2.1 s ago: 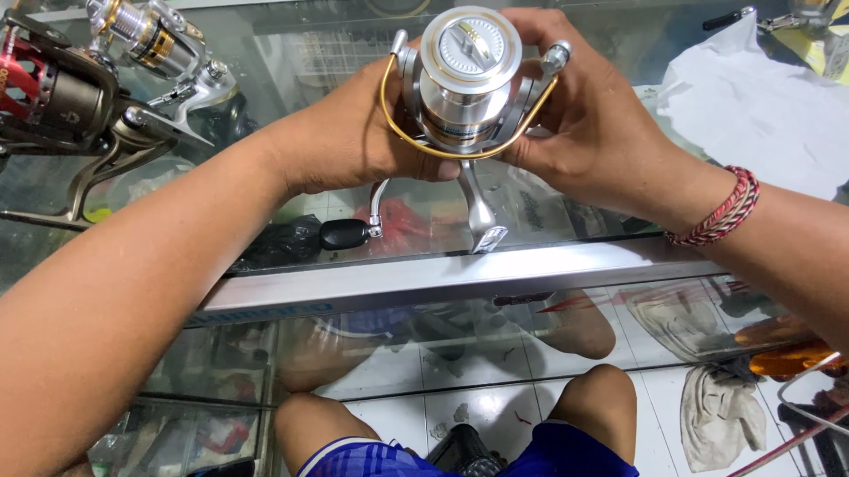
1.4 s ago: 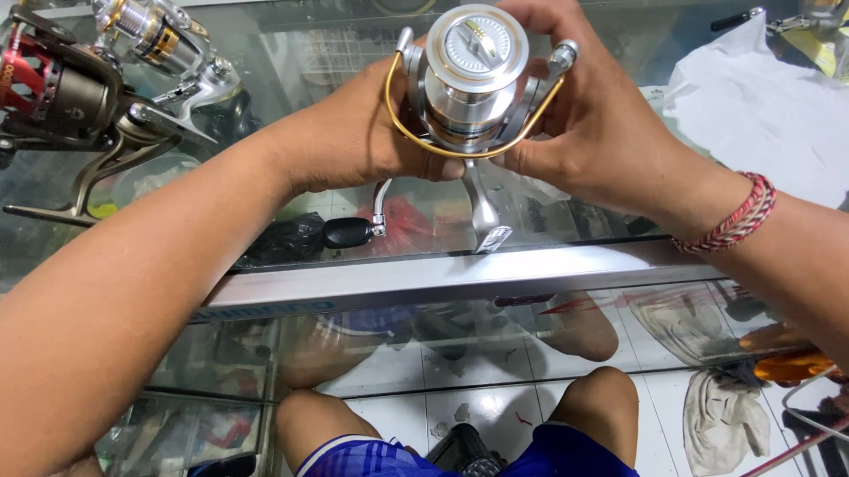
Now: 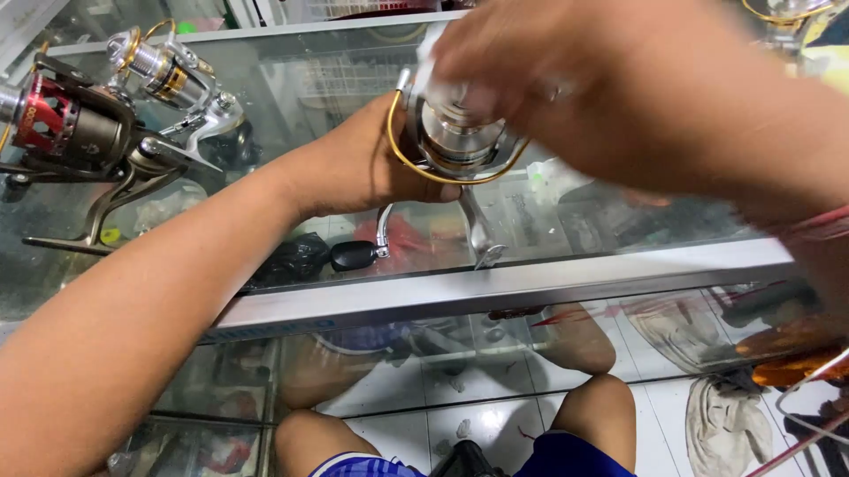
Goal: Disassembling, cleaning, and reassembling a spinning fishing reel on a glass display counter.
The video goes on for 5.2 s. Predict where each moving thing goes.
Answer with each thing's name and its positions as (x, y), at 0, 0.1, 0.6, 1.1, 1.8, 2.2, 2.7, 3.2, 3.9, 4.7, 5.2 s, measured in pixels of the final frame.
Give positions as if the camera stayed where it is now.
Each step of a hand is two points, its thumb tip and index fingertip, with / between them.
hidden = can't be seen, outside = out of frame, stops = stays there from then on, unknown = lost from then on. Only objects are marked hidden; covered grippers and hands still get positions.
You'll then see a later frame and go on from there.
large silver spinning reel with gold bail: (458, 135) (458, 137) (462, 132) (521, 140) (555, 235) (596, 145) (612, 90) (759, 36) (756, 54) stops
small silver and gold spinning reel: (179, 82) (179, 82) (179, 82) (179, 82) (179, 82) (179, 82) (179, 82) (179, 82) (179, 82) (236, 105) (452, 158)
crumpled white tissue: (432, 48) (434, 47) (539, 100) hidden hidden hidden (573, 184) (573, 184) (573, 184) (527, 184) hidden
left hand: (460, 200)/(473, 141) (463, 197)/(466, 132) (461, 190)/(464, 104) (509, 198)/(500, 114) (480, 386)/(457, 352) (420, 351)/(411, 313) (461, 288)/(412, 195) (279, 254)/(266, 224) (222, 123)/(188, 42) (206, 91)/(232, 95) (432, 162)/(456, 107)
right hand: (481, 93)/(444, 67) (461, 113)/(424, 90) (591, 134)/(555, 144) (537, 302)/(556, 335) (621, 350)/(664, 393) (656, 348)/(627, 348) (616, 236)/(601, 230) (730, 123)/(726, 125) (811, 87)/(799, 69) (510, 212)/(498, 198) (475, 196)/(483, 184)

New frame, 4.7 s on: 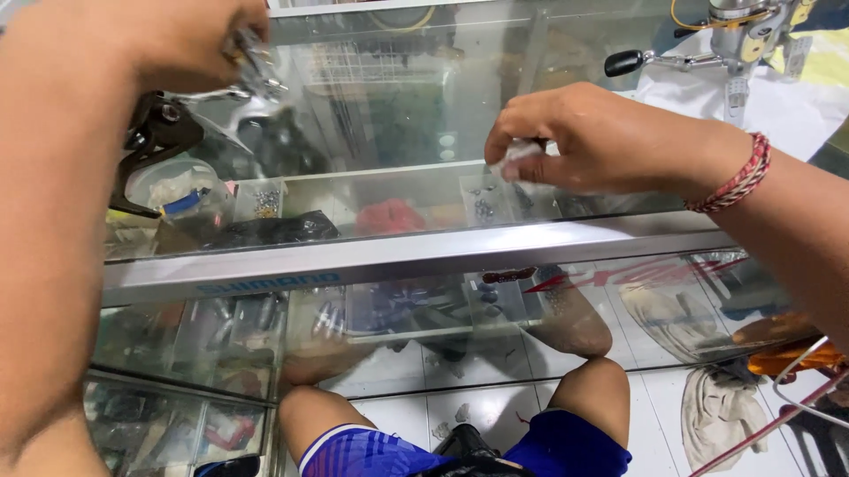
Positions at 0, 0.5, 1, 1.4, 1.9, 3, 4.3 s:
small silver and gold spinning reel: (252, 69) (450, 102) (432, 102) (426, 98) (421, 103) stops
small reel crank handle with black knob: hidden (368, 186) (370, 197) (366, 196) hidden (372, 215) (386, 217)
left hand: (221, 63)/(245, 68) (432, 127)/(455, 75) (442, 147)/(428, 11) (454, 158)/(443, 72) (451, 163)/(442, 78) (448, 177)/(442, 80) (449, 176)/(449, 74)
right hand: (505, 178)/(495, 165) (472, 160)/(480, 153) (473, 149)/(497, 151) (472, 155)/(497, 155) (473, 162)/(490, 166) (470, 172)/(482, 159) (502, 113)/(475, 76)

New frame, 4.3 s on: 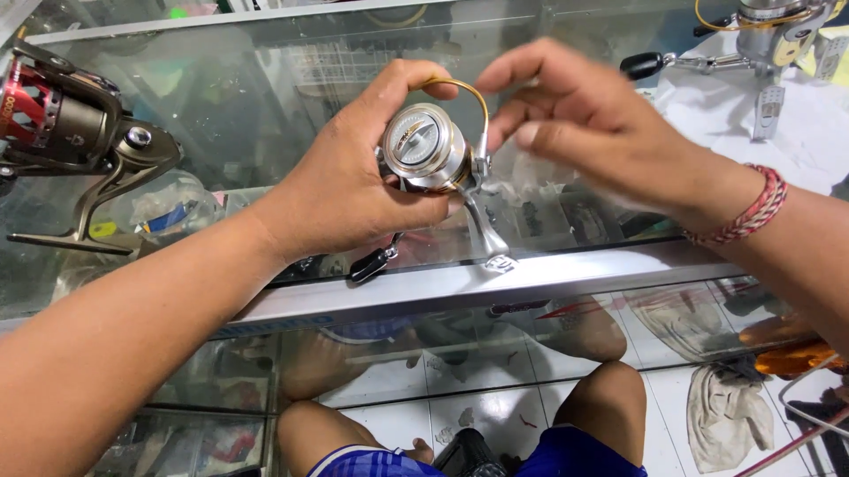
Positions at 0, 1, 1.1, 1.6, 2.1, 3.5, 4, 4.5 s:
left hand: (455, 205)/(454, 92) (460, 210)/(459, 93) (463, 213)/(459, 92) (455, 212)/(461, 92) (457, 213)/(463, 94) (458, 213)/(461, 87) (454, 211)/(460, 58) (455, 214)/(465, 63)
right hand: (515, 134)/(483, 91) (500, 187)/(494, 167) (486, 187)/(488, 179) (501, 159)/(484, 113) (524, 143)/(485, 104) (494, 183)/(494, 171) (504, 163)/(483, 133) (515, 145)/(486, 111)

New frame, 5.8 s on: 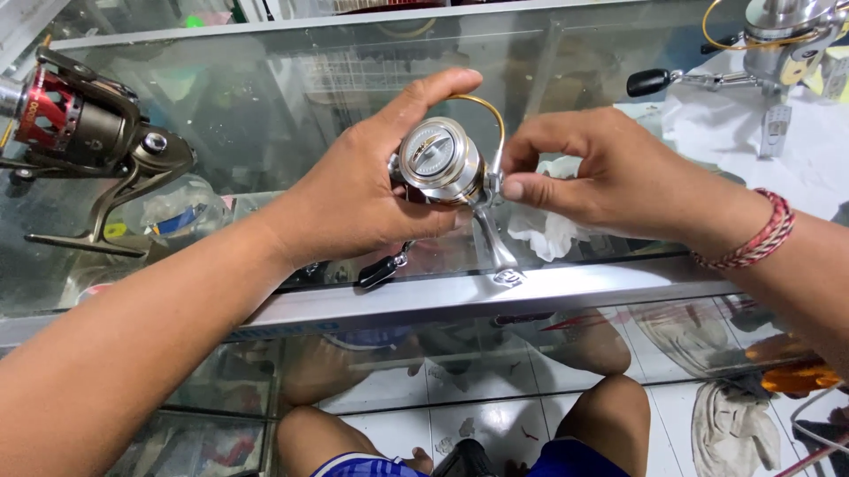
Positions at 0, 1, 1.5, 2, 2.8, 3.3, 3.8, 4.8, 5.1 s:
right hand: (503, 194)/(508, 186) (507, 168)/(500, 163) (508, 169)/(499, 156) (499, 194)/(499, 175) (510, 159)/(513, 186) (512, 186)/(493, 162) (503, 172)/(515, 193) (499, 183)/(511, 189) (500, 175)/(518, 192)

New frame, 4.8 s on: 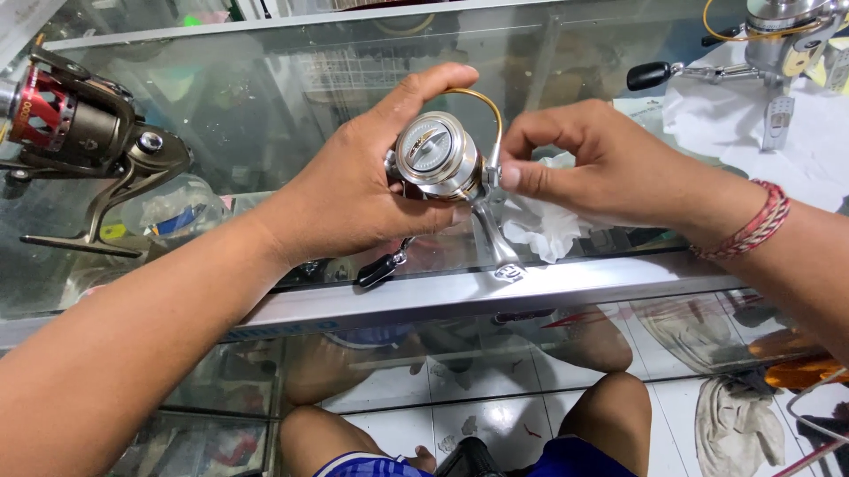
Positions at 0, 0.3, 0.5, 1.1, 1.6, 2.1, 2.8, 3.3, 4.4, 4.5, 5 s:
small silver and gold spinning reel: (442, 160) (441, 161) (441, 160) (440, 157) (441, 160) (444, 159) (440, 159) (434, 154) (448, 92) (446, 95) (473, 77)
small reel crank handle with black knob: (397, 258) (395, 259) (396, 257) (395, 257) (396, 259) (396, 259) (396, 258) (396, 257) (404, 199) (402, 201) (386, 204)
small silver handle screw cap: hidden hidden hidden (499, 174) (501, 177) (505, 175) (504, 172) (518, 150) hidden hidden hidden
left hand: (461, 220)/(472, 77) (463, 218)/(470, 78) (464, 220)/(472, 78) (467, 219)/(472, 77) (461, 220)/(472, 80) (461, 218)/(472, 79) (463, 218)/(470, 79) (451, 210)/(464, 81) (432, 150)/(417, 89) (429, 153)/(411, 96) (387, 168)/(401, 159)
right hand: (497, 179)/(509, 185) (497, 170)/(516, 188) (504, 160)/(493, 164) (498, 177)/(510, 183) (502, 187)/(507, 179) (504, 188)/(503, 168) (504, 188)/(504, 164) (520, 166)/(519, 145) (511, 207)/(499, 198) (508, 210)/(496, 202) (516, 194)/(495, 179)

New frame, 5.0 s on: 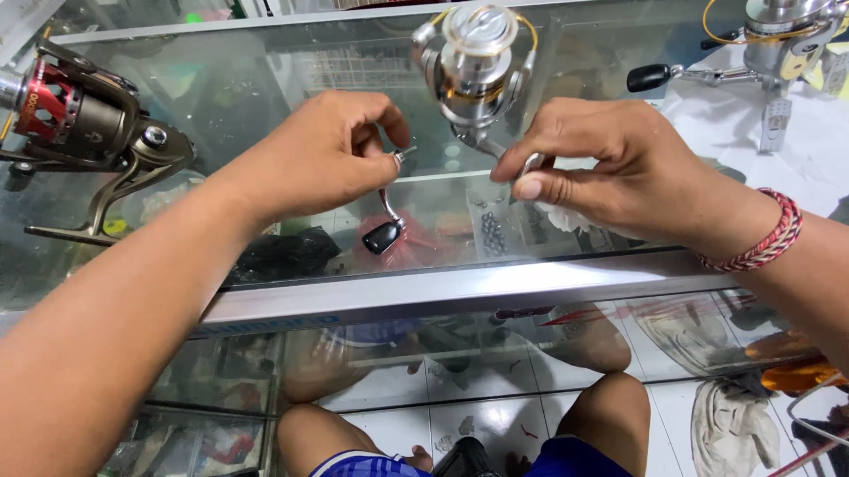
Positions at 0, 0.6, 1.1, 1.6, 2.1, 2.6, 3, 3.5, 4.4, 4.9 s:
small silver and gold spinning reel: (475, 77) (421, 156) (354, 80) (288, 28) (337, 79) (386, 119) (398, 132) (440, 174) (440, 211) (456, 217)
crumpled white tissue: (564, 215) (564, 215) (564, 215) (564, 215) (564, 215) (564, 215) (521, 231) (584, 184) hidden hidden
small reel crank handle with black knob: (387, 201) (388, 194) (388, 194) (388, 194) (442, 116) (458, 125) (447, 108) stops
left hand: (388, 166)/(403, 157) (447, 213)/(436, 171) (406, 135)/(380, 83) (338, 60)/(269, 20) (399, 137)/(375, 98) (418, 175)/(406, 123) (427, 178)/(422, 128) (466, 201)/(443, 151) (459, 211)/(466, 174) (479, 236)/(469, 186)
right hand: (516, 192)/(495, 177) (513, 243)/(472, 241) (539, 178)/(503, 154) (426, 144)/(406, 123) (462, 114)/(460, 112) (468, 132)/(460, 127) (533, 234)/(518, 196) (505, 168)/(518, 147) (485, 205)/(452, 220) (443, 242)/(465, 199)

